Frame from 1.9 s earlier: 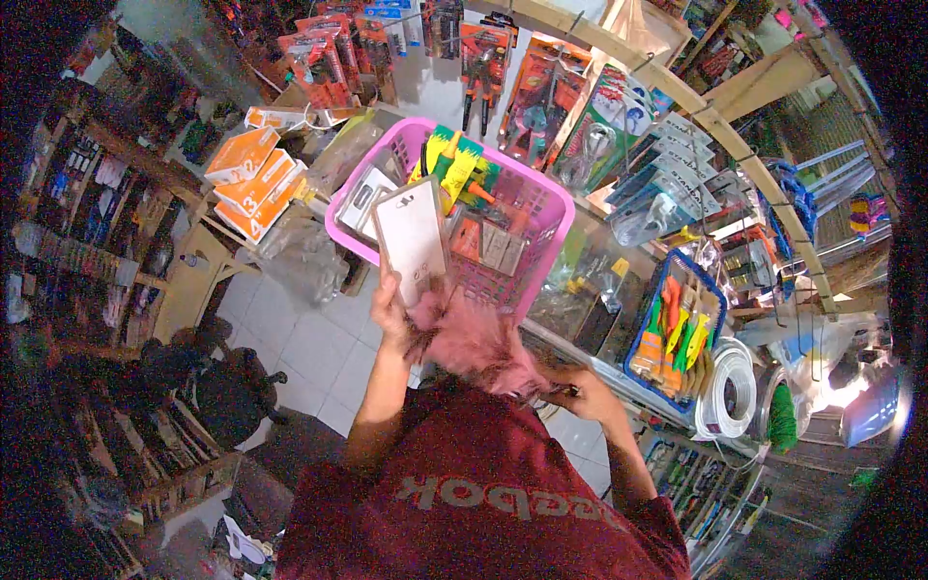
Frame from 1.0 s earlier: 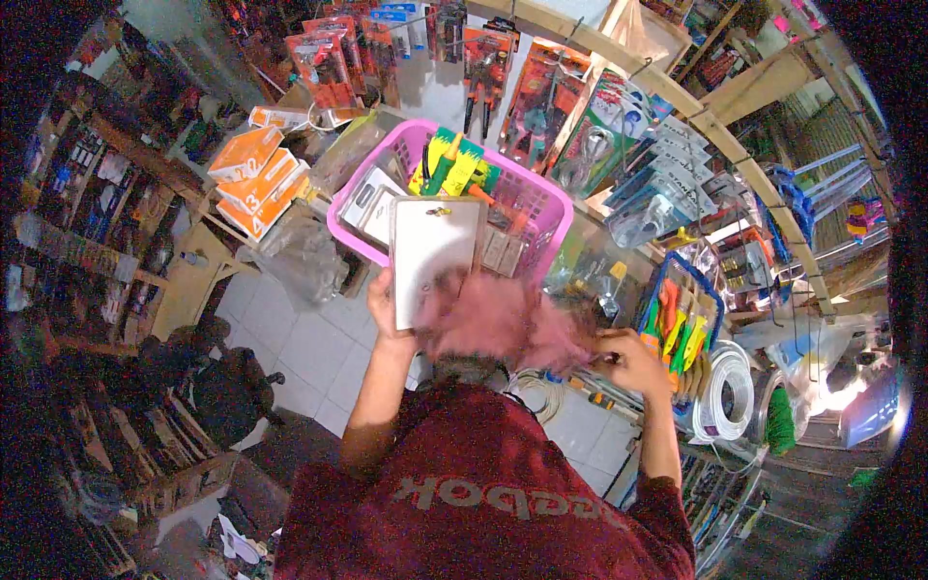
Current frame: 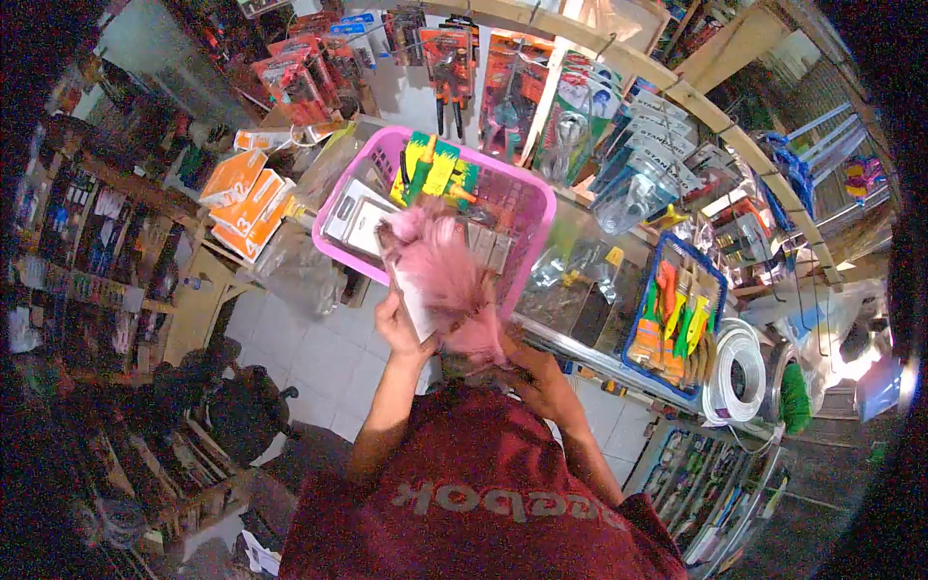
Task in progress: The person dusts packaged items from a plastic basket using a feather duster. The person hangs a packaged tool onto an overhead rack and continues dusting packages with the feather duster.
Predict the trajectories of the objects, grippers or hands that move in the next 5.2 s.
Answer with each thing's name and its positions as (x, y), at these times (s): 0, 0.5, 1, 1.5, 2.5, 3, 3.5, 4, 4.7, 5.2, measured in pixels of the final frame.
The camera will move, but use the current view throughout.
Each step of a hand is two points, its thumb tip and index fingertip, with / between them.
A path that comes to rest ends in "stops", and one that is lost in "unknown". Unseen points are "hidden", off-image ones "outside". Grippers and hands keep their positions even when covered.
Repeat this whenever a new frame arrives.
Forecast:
pink feather duster: (450, 283) (489, 302) (540, 311) (516, 302) (449, 288) (443, 292) (441, 291) (444, 291) (438, 295) (437, 296)
red and white blister pack: (413, 290) (448, 269) (481, 288) (464, 273) outside outside outside outside outside outside
left hand: (384, 293)/(407, 257) (403, 272)/(437, 261) (445, 287)/(483, 282) (428, 276)/(458, 259) outside outside outside outside outside outside
right hand: (507, 371)/(501, 335) (559, 372)/(555, 345) (618, 346)/(611, 321) (592, 351)/(585, 327) (502, 366)/(503, 337) (489, 375)/(485, 345) (491, 379)/(488, 349) (490, 378)/(494, 349) (492, 380)/(483, 347) (490, 382)/(481, 347)

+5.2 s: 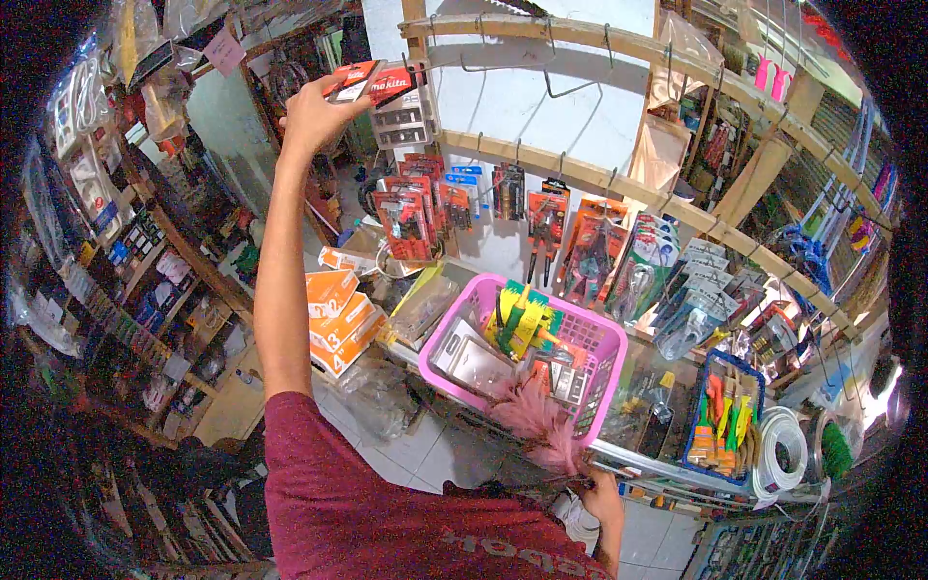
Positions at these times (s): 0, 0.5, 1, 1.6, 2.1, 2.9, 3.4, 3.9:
pink feather duster: (539, 422) (542, 423) (555, 436) (570, 432) (584, 423) (637, 433) (639, 415) (626, 373)
red and white blister pack: (349, 87) (356, 102) (370, 105) (377, 105) (382, 108) (387, 123) stops
left hand: (366, 101)/(343, 74) (377, 115)/(345, 90) (401, 115)/(363, 94) (412, 116)/(369, 94) (424, 121)/(379, 96) (565, 389)/(576, 361) (554, 399)/(574, 366) (557, 374)/(560, 352)
right hand: (584, 489)/(577, 461) (584, 491)/(577, 466) (583, 500)/(585, 481) (604, 497)/(605, 473) (628, 485)/(625, 464) (657, 482)/(660, 476) (659, 464)/(664, 458) (638, 443)/(642, 446)

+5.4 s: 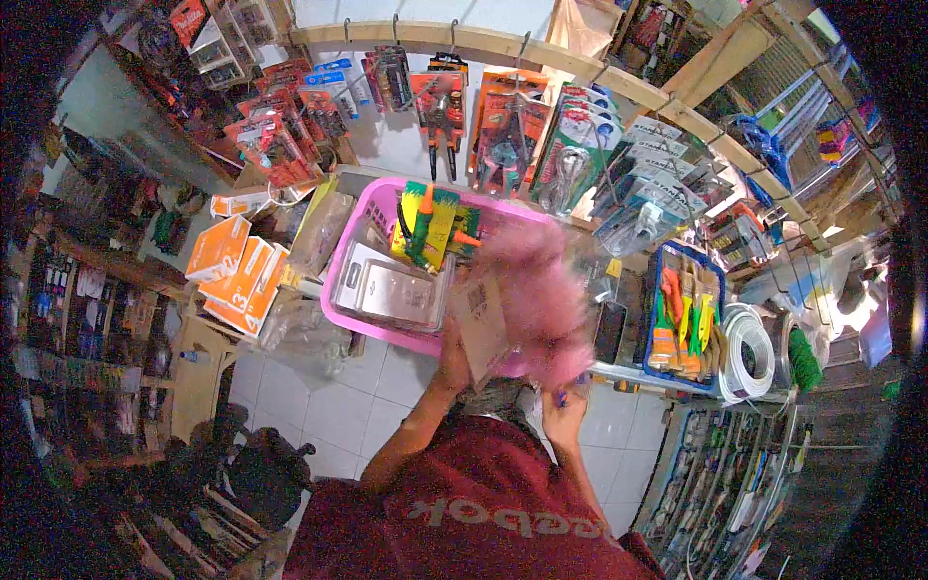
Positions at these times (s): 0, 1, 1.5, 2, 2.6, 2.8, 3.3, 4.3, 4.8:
pink feather duster: (544, 300) (542, 284) (526, 318) (529, 309) (534, 306) (510, 405) (520, 341) (509, 427) (542, 340)
red and white blister pack: (480, 322) (488, 359) (481, 388) (481, 386) (487, 386) (492, 370) (488, 390) (484, 388) (443, 379)
left hand: (440, 307)/(479, 285) (437, 344)/(463, 310) (449, 349)/(476, 335) (446, 346)/(477, 330) (456, 342)/(485, 328) (458, 343)/(486, 333) (457, 346)/(484, 330) (440, 347)/(492, 331) (405, 336)/(440, 305)
right hand: (545, 386)/(548, 393) (572, 360)/(580, 364) (601, 365)/(602, 359) (604, 368)/(605, 360) (603, 365)/(607, 357) (605, 383)/(607, 372) (607, 372)/(608, 364) (601, 392)/(604, 380) (616, 374)/(619, 370)

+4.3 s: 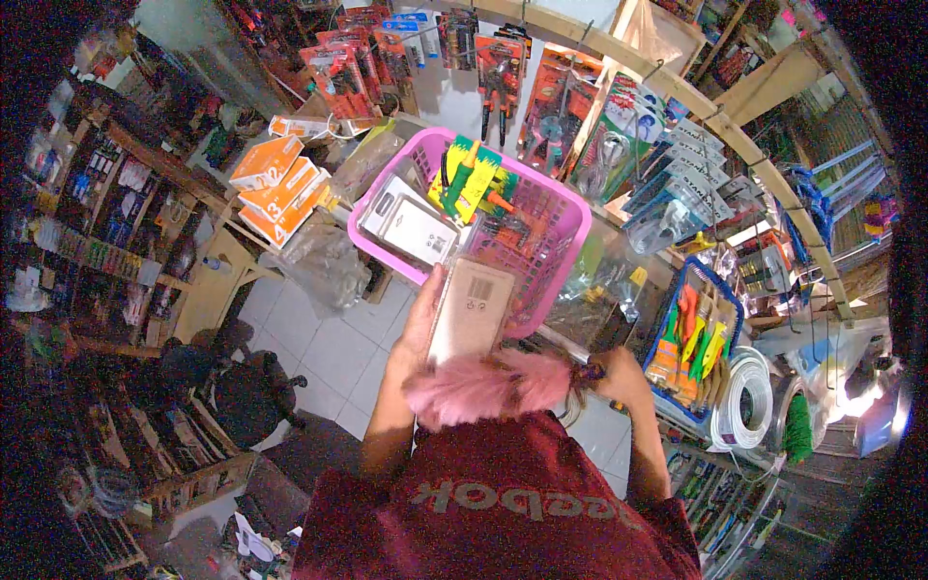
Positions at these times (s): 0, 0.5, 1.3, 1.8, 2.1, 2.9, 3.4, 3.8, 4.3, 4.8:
pink feather duster: (490, 387) (546, 312) (529, 356) (517, 377) (517, 363) (554, 293) (564, 266) (588, 297) (564, 287) (543, 289)
red and white blister pack: (470, 319) (433, 299) (435, 296) (448, 296) (447, 297) (466, 315) (523, 311) (495, 273) (460, 274) hidden
left hand: (439, 267)/(492, 268) (409, 246)/(451, 231) (408, 243)/(451, 228) (422, 243)/(459, 229) (422, 244)/(466, 232) (455, 262)/(490, 254) (487, 271)/(518, 249) (444, 271)/(458, 220) (391, 290)/(401, 220) unknown
right hand: (589, 379)/(596, 369) (609, 367)/(614, 364) (605, 381)/(615, 372) (606, 381)/(616, 374) (606, 373)/(615, 366) (626, 354)/(631, 352) (595, 356)/(599, 360) (611, 368)/(614, 356) (601, 362)/(605, 365) (583, 368)/(584, 367)

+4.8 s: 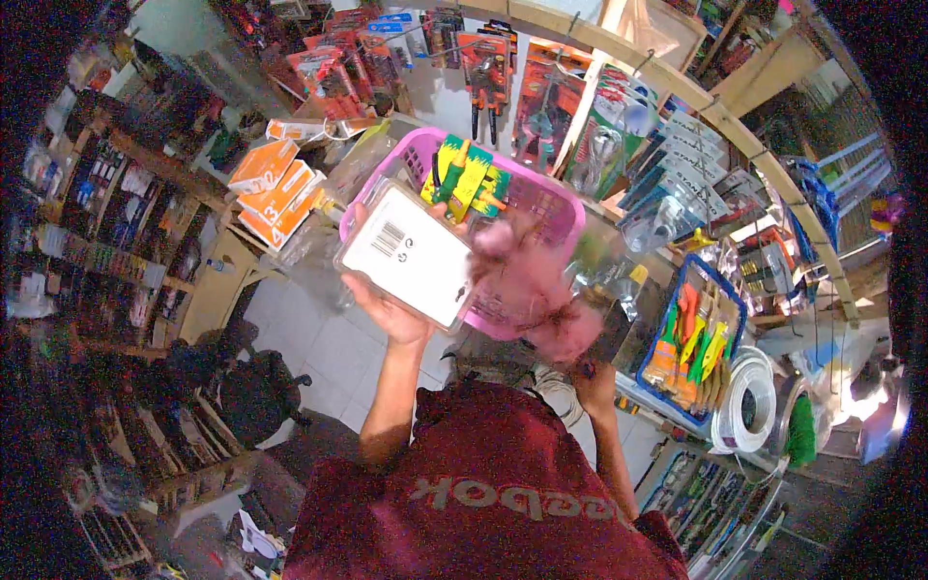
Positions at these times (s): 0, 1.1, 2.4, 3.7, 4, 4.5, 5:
pink feather duster: (534, 290) (582, 296) (505, 362) (539, 342) (522, 372) (560, 309) (530, 372)
red and white blister pack: hidden (490, 295) (478, 313) (473, 320) stops
right hand: (574, 370)/(575, 370) (609, 376)/(614, 375) (597, 383)/(608, 376) (618, 381)/(625, 380) (611, 392)/(618, 390) (616, 381)/(624, 377) (622, 392)/(629, 384)

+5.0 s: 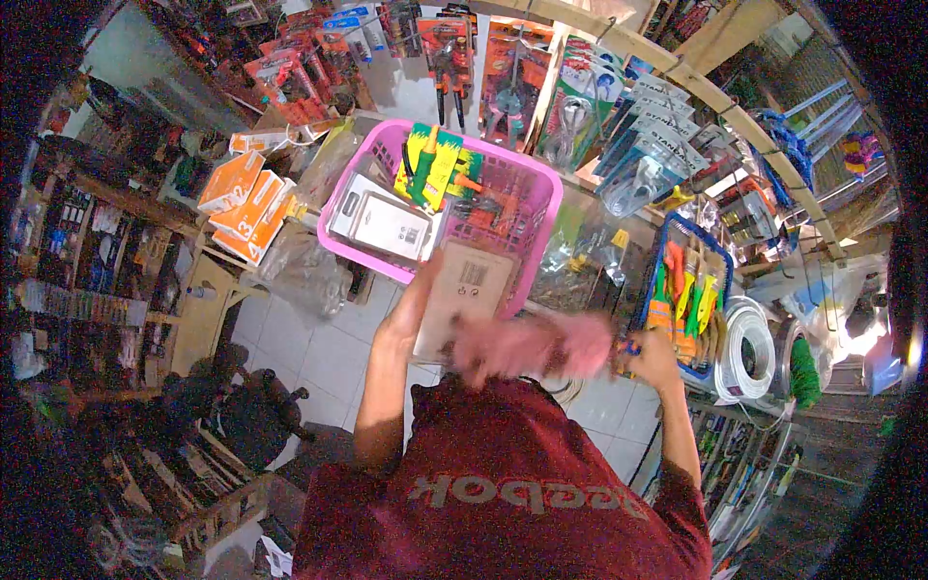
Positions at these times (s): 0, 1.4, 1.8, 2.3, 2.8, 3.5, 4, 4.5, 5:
pink feather duster: (531, 348) (573, 283) (567, 338) (535, 274) (500, 284) (504, 256) (512, 297) (514, 287) (524, 257)
red and white blister pack: (463, 302) (488, 291) (522, 292) (506, 285) (476, 273) (453, 253) (436, 236) (436, 238) (465, 264)
left hand: (435, 250)/(462, 251) (464, 236)/(502, 242) (495, 239)/(534, 245) (457, 272)/(476, 230) (443, 274)/(455, 232) (424, 275)/(426, 213) (382, 268)/(400, 196) (386, 265)/(407, 196) (423, 263)/(466, 212)
right hand: (625, 355)/(631, 346) (639, 333)/(648, 332) (653, 345)/(658, 338) (616, 321)/(615, 315) (582, 339)/(583, 329) (557, 334)/(558, 330) (560, 367)/(566, 381) (564, 362)/(570, 357) (568, 348)/(576, 331)

